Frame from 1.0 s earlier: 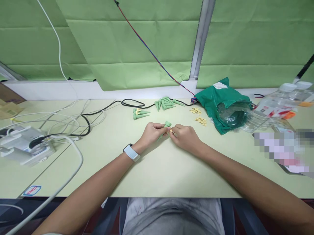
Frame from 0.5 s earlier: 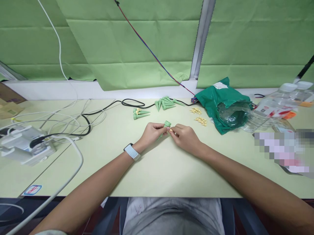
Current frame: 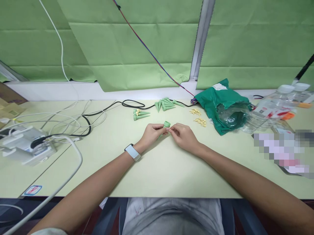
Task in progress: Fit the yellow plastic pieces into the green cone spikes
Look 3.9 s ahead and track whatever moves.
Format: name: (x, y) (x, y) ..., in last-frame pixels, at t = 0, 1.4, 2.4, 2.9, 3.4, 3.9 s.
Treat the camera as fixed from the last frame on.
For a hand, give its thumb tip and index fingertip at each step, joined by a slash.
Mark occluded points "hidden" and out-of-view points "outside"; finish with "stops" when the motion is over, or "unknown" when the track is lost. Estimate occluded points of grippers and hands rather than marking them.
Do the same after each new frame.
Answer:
small yellow plastic cap: hidden (171, 129) (173, 130) (184, 126) (198, 121) (198, 120)
left hand: (170, 128)/(164, 136) (169, 127)/(166, 134) (168, 126)/(166, 133) (168, 125)/(168, 127) stops
right hand: (171, 130)/(171, 134) (170, 131)/(171, 130) (174, 131)/(173, 130) (185, 127)/(186, 128) (198, 123)/(198, 122) (200, 122)/(198, 123)

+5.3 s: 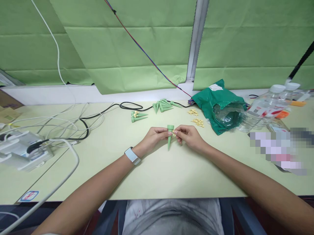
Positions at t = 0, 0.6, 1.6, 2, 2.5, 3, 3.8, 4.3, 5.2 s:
green cone spike: (170, 135) (170, 133) (165, 131) (162, 126) (169, 110) (168, 105) hidden hidden hidden
green cone spike: (138, 114) (138, 114) (138, 114) (138, 114) (138, 114) (138, 114) (138, 117) (159, 122) (160, 135)
yellow plastic valve: (174, 133) (176, 132) (195, 111) hidden hidden hidden hidden hidden hidden
yellow plastic valve: hidden hidden hidden hidden hidden hidden (137, 116) (162, 119) (165, 132)
left hand: (173, 133)/(174, 136) (173, 133)/(174, 134) (168, 129)/(168, 130) (165, 128)/(162, 130) (163, 129)/(160, 124) (163, 129)/(161, 127) (153, 124)/(156, 128) (159, 121)/(157, 119) (164, 131)/(167, 126)
right hand: (174, 132)/(175, 136) (176, 133)/(175, 135) (197, 111)/(196, 111) (165, 133)/(165, 131) (171, 114)/(170, 113) (173, 106)/(172, 105) (144, 123)/(144, 125) (163, 129)/(163, 127) (166, 131)/(167, 136)

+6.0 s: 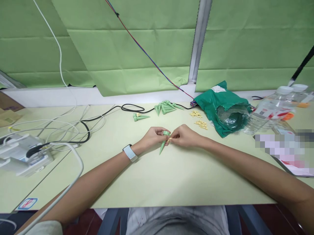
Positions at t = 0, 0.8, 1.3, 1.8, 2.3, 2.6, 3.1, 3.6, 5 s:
small yellow plastic cap: hidden hidden hidden hidden (172, 134) (170, 133) (173, 135) (189, 125) hidden
left hand: (171, 137)/(171, 134) (169, 134)/(170, 130) (168, 132)/(168, 129) (168, 132)/(168, 128) (168, 132)/(168, 129) (168, 132)/(168, 129) (168, 131)/(167, 128) (167, 132)/(167, 129) (171, 136)/(170, 133)
right hand: (170, 141)/(169, 144) (170, 136)/(170, 135) (169, 135)/(169, 137) (170, 134)/(167, 135) (171, 136)/(168, 136) (171, 133)/(169, 134) (173, 136)/(172, 135) (190, 126)/(190, 128) (169, 137)/(170, 138)

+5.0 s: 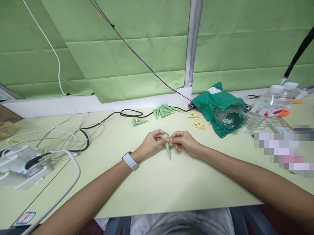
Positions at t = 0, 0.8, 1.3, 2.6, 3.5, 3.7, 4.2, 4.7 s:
green cone spike: (167, 144) (161, 137) (160, 136) hidden hidden hidden hidden hidden
green cone spike: (139, 122) (139, 122) (139, 122) (148, 120) (158, 129) (164, 134) (162, 138) (165, 136)
yellow plastic valve: (170, 140) (195, 115) (195, 114) hidden hidden hidden hidden hidden
yellow plastic valve: (137, 120) (137, 120) (137, 120) (149, 119) (159, 125) (166, 130) (167, 138) (168, 140)
left hand: (171, 140)/(169, 136) (162, 131)/(162, 132) (162, 131)/(160, 131) (156, 133)/(156, 132) (156, 129)/(153, 121) (163, 132)/(163, 126) (166, 136)/(168, 130) (169, 139)/(169, 130)
right hand: (169, 141)/(170, 141) (195, 116)/(195, 116) (195, 116)/(195, 115) (149, 119)/(150, 118) (163, 133)/(164, 137) (167, 138)/(168, 143) (168, 136)/(168, 142) (168, 139)/(170, 145)

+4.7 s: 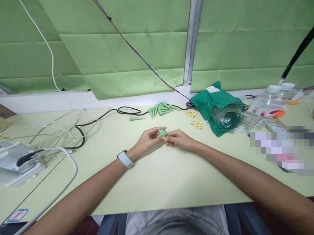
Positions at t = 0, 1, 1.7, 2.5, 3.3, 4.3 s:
left hand: (165, 138)/(166, 129) (166, 140)/(166, 140) (165, 138)/(163, 137) stops
right hand: (165, 138)/(166, 144) (166, 142)/(169, 149) (167, 139)/(165, 145) (166, 139)/(168, 143) (166, 137)/(167, 139) (167, 137)/(166, 137)

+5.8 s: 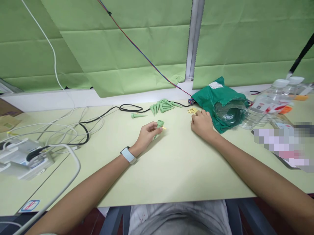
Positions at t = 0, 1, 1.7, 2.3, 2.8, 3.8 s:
green cone spike: (159, 126) (164, 130) (159, 127) (159, 127) (158, 126) (165, 105)
yellow plastic valve: (163, 129) (169, 131) (186, 115) (195, 110) hidden hidden
left hand: (163, 128)/(162, 130) (167, 134)/(167, 135) (161, 128)/(162, 126) (161, 127)/(163, 126) (160, 127)/(159, 128) (158, 128)/(157, 126)
right hand: (195, 120)/(194, 120) (168, 131)/(168, 134) (184, 115)/(184, 116) (196, 110)/(196, 110) (168, 125)/(167, 125) (168, 104)/(167, 103)

